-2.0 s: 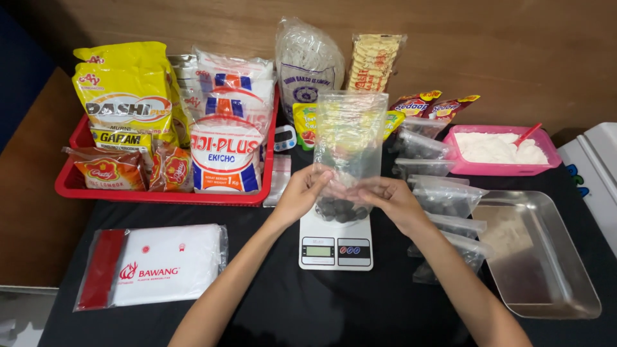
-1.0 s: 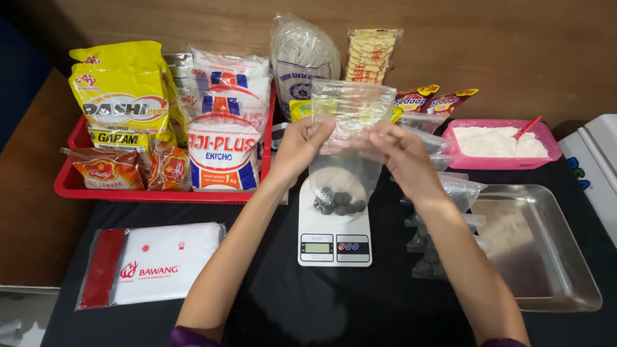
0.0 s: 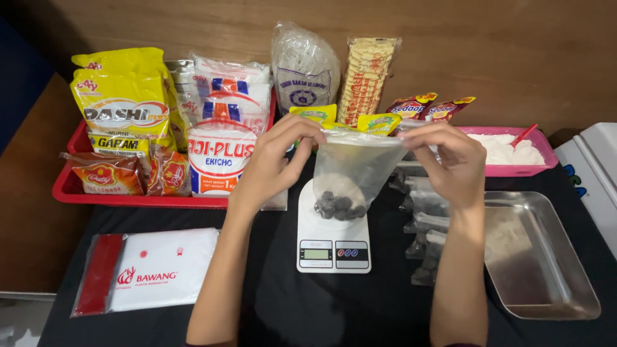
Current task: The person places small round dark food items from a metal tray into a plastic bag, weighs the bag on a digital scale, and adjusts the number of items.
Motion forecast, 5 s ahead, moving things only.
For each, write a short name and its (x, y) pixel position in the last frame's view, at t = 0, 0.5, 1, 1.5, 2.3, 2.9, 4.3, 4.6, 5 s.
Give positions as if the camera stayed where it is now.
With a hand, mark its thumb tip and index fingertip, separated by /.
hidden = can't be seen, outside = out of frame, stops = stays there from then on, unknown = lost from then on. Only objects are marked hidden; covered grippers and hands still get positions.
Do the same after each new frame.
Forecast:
clear plastic bag of dark balls: (349, 175) (349, 178) (343, 180) (347, 180) (345, 183) (341, 186) stops
left hand: (313, 136)/(324, 144) (332, 135)/(336, 131) (326, 138)/(334, 142) (333, 144)/(338, 141) (330, 158)/(334, 154) (337, 156)/(342, 155) (334, 160)/(330, 154) (337, 162)/(338, 156) (337, 166)/(332, 161)
right hand: (403, 139)/(403, 149) (393, 153)/(416, 153) (368, 146)/(363, 142) (399, 147)/(394, 144) (395, 162)/(394, 162) (353, 152)/(350, 152) (386, 163)/(388, 164) (388, 165)/(387, 160) (385, 165)/(381, 159)

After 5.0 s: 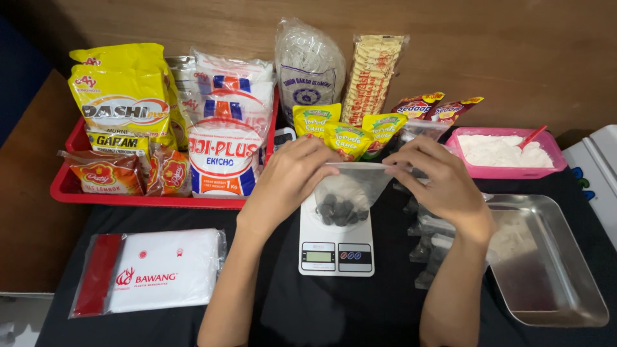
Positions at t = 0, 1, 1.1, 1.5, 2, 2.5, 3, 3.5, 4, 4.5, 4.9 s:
left hand: (342, 170)/(337, 164) (335, 171)/(338, 174) (336, 169)/(340, 173) (322, 172)/(326, 175) (340, 174)/(336, 165) (337, 177)/(334, 175) (337, 178)/(332, 175) (326, 187)/(327, 183) (335, 190)/(341, 167) (333, 188)/(328, 182) (334, 184)/(330, 181)
right hand: (391, 168)/(387, 163) (396, 171)/(389, 168) (395, 170)/(387, 170) (393, 176)/(391, 177) (386, 183)/(384, 172) (351, 173)/(350, 175) (395, 181)/(388, 173) (391, 187)/(389, 183) (377, 196)/(375, 170) (357, 185)/(349, 184) (386, 186)/(374, 178)

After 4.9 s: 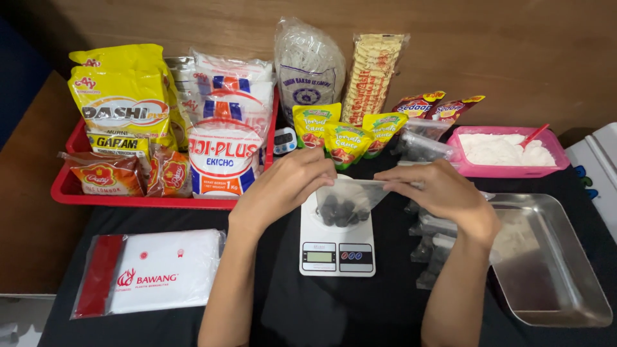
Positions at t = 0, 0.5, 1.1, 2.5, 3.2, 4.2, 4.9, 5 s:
left hand: (335, 184)/(330, 181) (322, 185)/(330, 172) (324, 201)/(321, 188) (324, 194)/(323, 183) (325, 201)/(321, 193) (323, 195)/(316, 192) (320, 194)/(322, 192) (321, 193)/(322, 194)
right hand: (387, 185)/(374, 177) (384, 187)/(377, 180) (384, 199)/(385, 189) (381, 188)/(365, 164) (370, 205)/(377, 189) (376, 196)/(383, 199) (375, 195)/(378, 195) (373, 195)/(379, 194)

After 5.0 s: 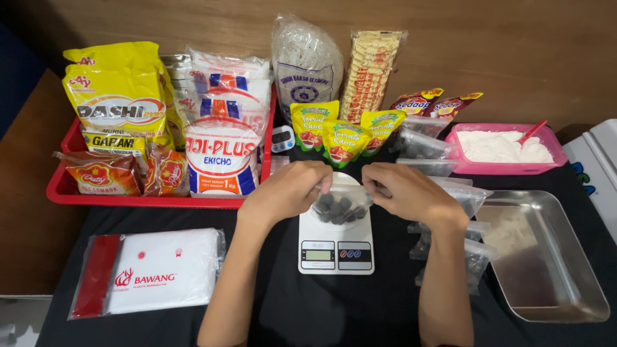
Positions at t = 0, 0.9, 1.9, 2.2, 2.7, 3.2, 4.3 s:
left hand: (319, 192)/(320, 193) (328, 201)/(324, 190) (321, 192)/(320, 189) (319, 193)/(324, 195) (325, 204)/(328, 190) (323, 208)/(323, 196) (325, 191)/(324, 187)
right hand: (372, 193)/(377, 193) (337, 196)/(346, 196) (372, 198)/(379, 195) (370, 200)/(375, 197) (361, 213)/(381, 199) (345, 198)/(346, 195) (362, 213)/(370, 213)

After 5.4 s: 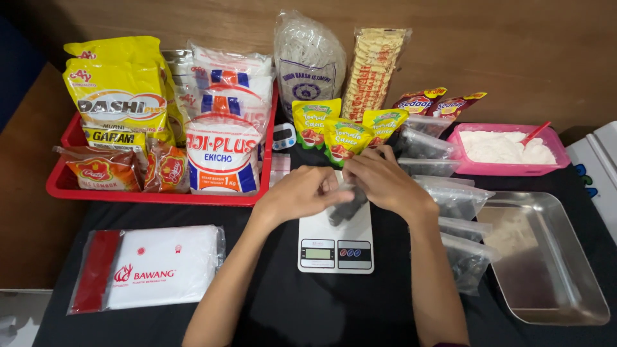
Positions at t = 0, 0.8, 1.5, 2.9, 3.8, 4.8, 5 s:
clear plastic bag of dark balls: (347, 204) (338, 202) (340, 207) (337, 210) (503, 179) (558, 223) (559, 222)
left hand: (349, 197)/(332, 194) (322, 181)/(325, 184) (322, 190)/(328, 185) (324, 199)/(326, 195) (312, 213)/(307, 188) stops
right hand: (352, 177)/(350, 182) (362, 197)/(365, 195) (373, 196)/(359, 192) (343, 209)/(342, 192) (519, 175)/(520, 176) (571, 214)/(572, 218) (571, 214)/(575, 217)

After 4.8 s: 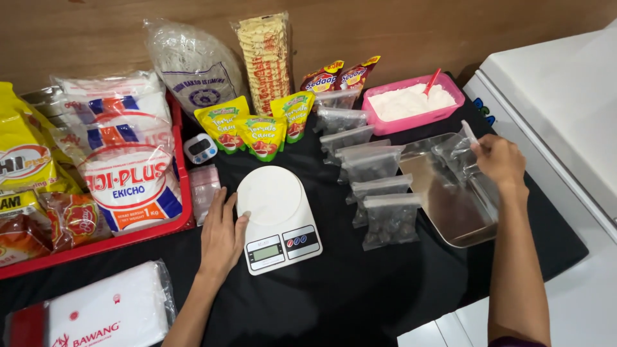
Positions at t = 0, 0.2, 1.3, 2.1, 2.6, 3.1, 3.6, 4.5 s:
clear plastic bag of dark balls: (460, 156) (460, 155) (444, 162) stops
clear plastic bag of dark balls: (390, 222) (390, 222) (384, 225) (344, 232) (245, 204) (244, 198) (249, 201) (252, 206)
left hand: (244, 215)/(235, 195) (244, 216)/(234, 195) (240, 218)/(230, 198) (262, 215)/(272, 207) (235, 192)/(239, 191) (232, 185)/(233, 186) (221, 181)/(236, 181) (245, 190)/(238, 195)
right hand: (473, 145)/(476, 148) (473, 145)/(478, 146) (398, 218)/(389, 198) (350, 229)/(357, 222) (263, 187)/(269, 184) (275, 173)/(271, 169) (284, 165)/(264, 171) (251, 199)/(254, 191)

